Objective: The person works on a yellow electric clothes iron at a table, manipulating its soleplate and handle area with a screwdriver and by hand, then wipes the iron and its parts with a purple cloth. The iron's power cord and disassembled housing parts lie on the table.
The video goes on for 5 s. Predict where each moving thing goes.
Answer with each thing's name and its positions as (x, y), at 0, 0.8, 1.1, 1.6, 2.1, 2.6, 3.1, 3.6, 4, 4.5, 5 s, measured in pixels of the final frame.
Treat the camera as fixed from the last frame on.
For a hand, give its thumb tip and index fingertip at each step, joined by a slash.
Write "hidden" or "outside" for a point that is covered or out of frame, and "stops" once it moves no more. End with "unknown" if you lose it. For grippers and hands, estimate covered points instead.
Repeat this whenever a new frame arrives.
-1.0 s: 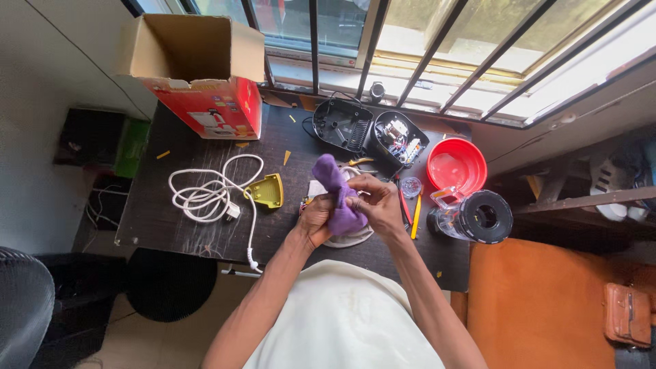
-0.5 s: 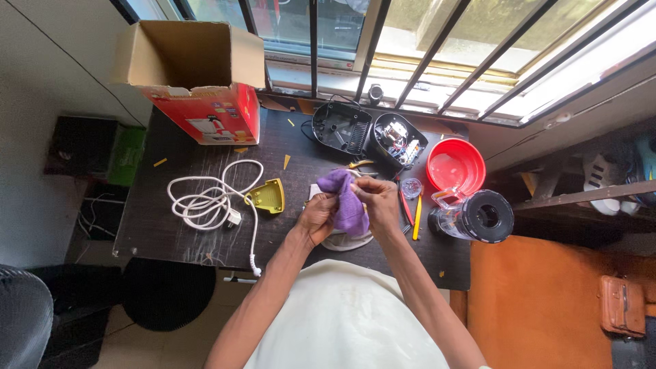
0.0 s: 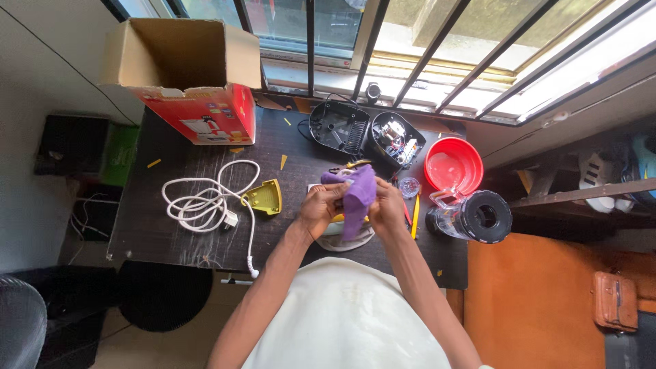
purple cloth: (356, 197) (355, 189) (352, 184) (353, 191) (354, 187) (354, 192) (357, 199) (351, 197) (354, 199) (351, 200) (388, 189)
left hand: (344, 187)/(356, 189) (352, 187)/(360, 194) (351, 187)/(360, 199) (350, 188)/(359, 195) (353, 190)/(358, 194) (348, 185)/(359, 198) (348, 192)/(355, 202) (349, 192)/(358, 196) (348, 187)/(355, 206) (344, 192)/(350, 201) (342, 179)/(357, 181)
right hand: (370, 184)/(364, 177) (361, 186)/(360, 183) (361, 190)/(360, 184) (358, 190)/(356, 184) (362, 194)/(356, 187) (364, 193)/(361, 188) (357, 194)/(362, 188) (351, 201)/(351, 186) (363, 198)/(357, 190) (351, 194)/(351, 194) (412, 174)/(398, 170)

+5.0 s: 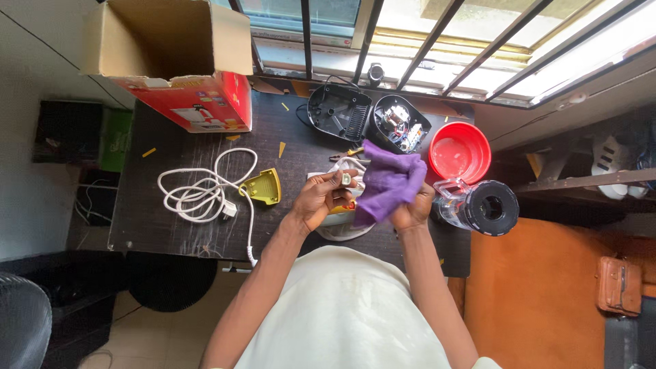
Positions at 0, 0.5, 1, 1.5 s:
purple cloth: (388, 181) (360, 186) (355, 195) (355, 199)
left hand: (339, 173)/(355, 174) (342, 171)/(353, 184) (345, 176)/(349, 192) (345, 179)/(353, 187)
right hand: (414, 167)/(399, 162) (358, 193)/(356, 185) (353, 189)/(356, 181) (355, 188)/(353, 180)

